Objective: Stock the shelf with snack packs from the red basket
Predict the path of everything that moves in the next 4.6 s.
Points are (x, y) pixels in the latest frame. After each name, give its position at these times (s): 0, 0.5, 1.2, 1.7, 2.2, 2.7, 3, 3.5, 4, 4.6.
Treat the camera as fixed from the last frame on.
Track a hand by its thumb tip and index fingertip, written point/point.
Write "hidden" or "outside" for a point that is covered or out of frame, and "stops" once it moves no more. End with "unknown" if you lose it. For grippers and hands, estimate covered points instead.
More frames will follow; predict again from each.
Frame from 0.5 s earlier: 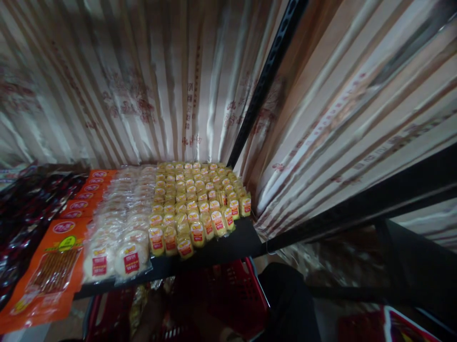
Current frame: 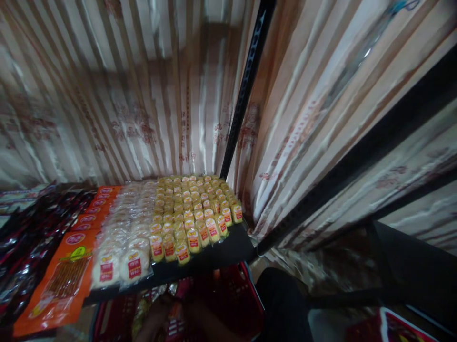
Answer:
small yellow snack pack with red label: (176, 312) (188, 306) (220, 297) (226, 275) (235, 255) (237, 239) (238, 231) (235, 226) (231, 224) (232, 224)
left hand: (173, 303)/(175, 308) (179, 307)/(182, 304) (220, 312)/(217, 312) (226, 287)/(224, 285) (231, 265)/(232, 259) (234, 247)/(235, 243) (235, 239)/(236, 236) (234, 237)/(234, 226) (232, 239)/(233, 229) (231, 243)/(233, 230)

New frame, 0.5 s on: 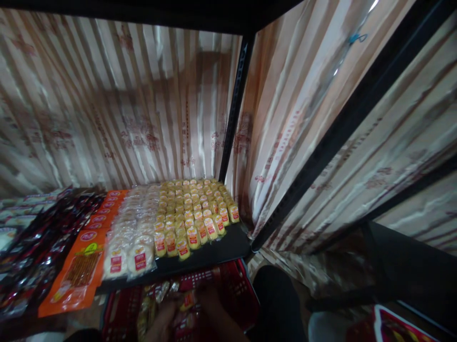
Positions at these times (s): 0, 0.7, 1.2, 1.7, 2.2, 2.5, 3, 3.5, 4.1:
small yellow snack pack with red label: (189, 300) (218, 289) (222, 269) (231, 250) (233, 236) (235, 230) (232, 225) (228, 223) (228, 223)
left hand: (181, 301)/(183, 298) (217, 302)/(215, 303) (222, 279)/(221, 278) (227, 260)/(229, 255) (230, 244)/(231, 241) (231, 237)/(233, 235) (230, 235)/(230, 226) (228, 237)/(230, 227) (228, 240)/(230, 229)

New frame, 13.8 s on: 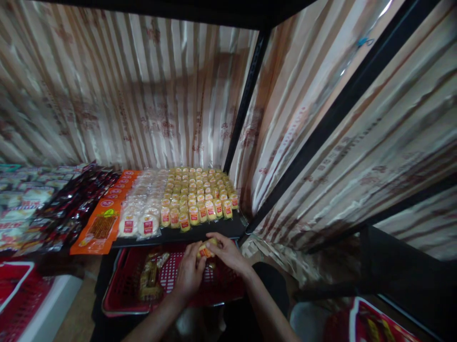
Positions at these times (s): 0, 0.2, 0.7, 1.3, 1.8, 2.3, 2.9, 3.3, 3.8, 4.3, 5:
small yellow snack pack with red label: (206, 249) (205, 244) (208, 236) (216, 229) (214, 218) (224, 198) (225, 198) (224, 199) (226, 200) (224, 208) (223, 209)
left hand: (202, 256)/(203, 243) (202, 253)/(201, 243) (206, 244)/(205, 240) (215, 231)/(213, 221) (216, 218)/(216, 213) (227, 199)/(226, 197) (235, 202)/(236, 197) (235, 205)/(234, 200) (234, 204)/(233, 198) (228, 210)/(231, 206) (222, 216)/(226, 213)
right hand: (207, 245)/(205, 237) (206, 243)/(207, 232) (210, 241)/(211, 235) (220, 232)/(219, 224) (228, 228)/(227, 219) (220, 222)/(225, 211) (219, 224)/(221, 213) (218, 225)/(220, 213) (218, 226)/(220, 214) (221, 221)/(228, 209) (232, 212)/(237, 200)

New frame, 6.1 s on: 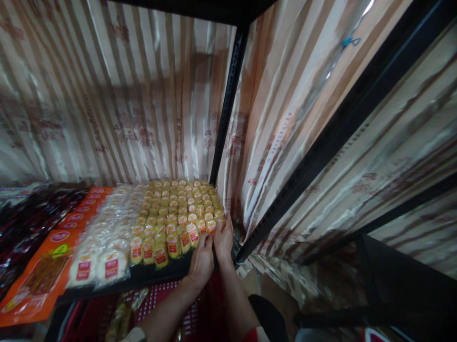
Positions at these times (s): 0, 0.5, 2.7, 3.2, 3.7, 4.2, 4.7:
small yellow snack pack with red label: hidden hidden hidden hidden (171, 309) (173, 307) (184, 303)

